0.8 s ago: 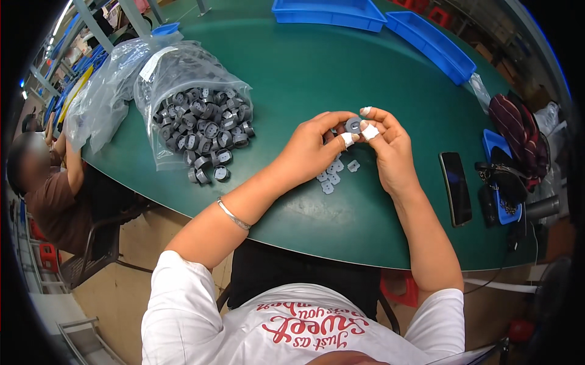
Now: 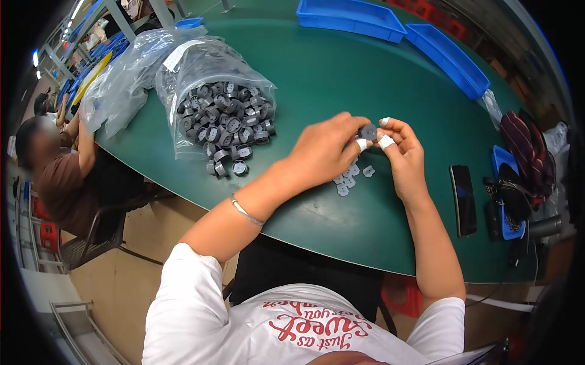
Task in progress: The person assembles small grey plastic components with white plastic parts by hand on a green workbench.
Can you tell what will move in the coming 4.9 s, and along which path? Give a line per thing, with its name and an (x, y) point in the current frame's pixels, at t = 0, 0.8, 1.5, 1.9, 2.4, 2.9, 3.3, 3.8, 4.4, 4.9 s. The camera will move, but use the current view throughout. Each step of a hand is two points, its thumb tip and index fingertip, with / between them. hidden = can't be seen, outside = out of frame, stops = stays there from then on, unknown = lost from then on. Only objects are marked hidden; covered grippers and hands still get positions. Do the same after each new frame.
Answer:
grey plastic housing: (368, 132) (277, 132) hidden hidden hidden hidden hidden hidden hidden hidden
small white plastic insert: (368, 171) (368, 171) (369, 135) (368, 141) (362, 142) (361, 139) (361, 141) (357, 145) hidden hidden
left hand: (359, 141)/(364, 121) (295, 140)/(295, 114) (352, 151)/(358, 135) (355, 154)/(359, 139) (353, 149)/(359, 131) (353, 144)/(356, 128) (354, 149)/(357, 133) (352, 154)/(357, 138) (355, 146)/(361, 139) (360, 144)/(363, 137)
right hand: (381, 136)/(381, 125) (372, 158)/(377, 156) (374, 139)/(373, 132) (373, 140)/(370, 133) (368, 144)/(367, 136) (370, 142)/(369, 137) (370, 144)/(371, 140) (367, 149)/(366, 144) (367, 148)/(365, 141) (370, 141)/(367, 134)

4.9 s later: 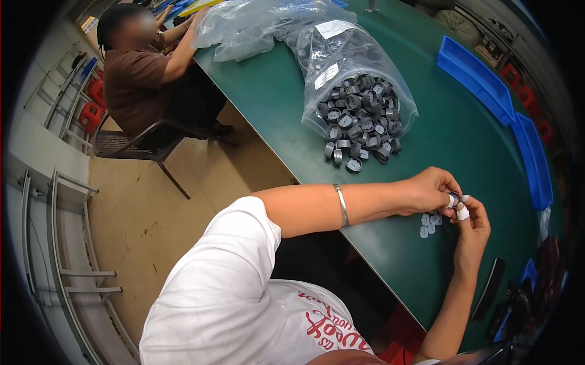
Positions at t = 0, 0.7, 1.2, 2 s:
grey plastic housing: (455, 198) (458, 194) (453, 206) (405, 125)
left hand: (454, 202)/(458, 198) (455, 194)/(460, 187) (446, 209)/(460, 198) (401, 132)/(411, 115)
right hand: (461, 204)/(461, 198) (466, 203)/(462, 195) (466, 204)/(465, 197) (471, 201)/(473, 195)

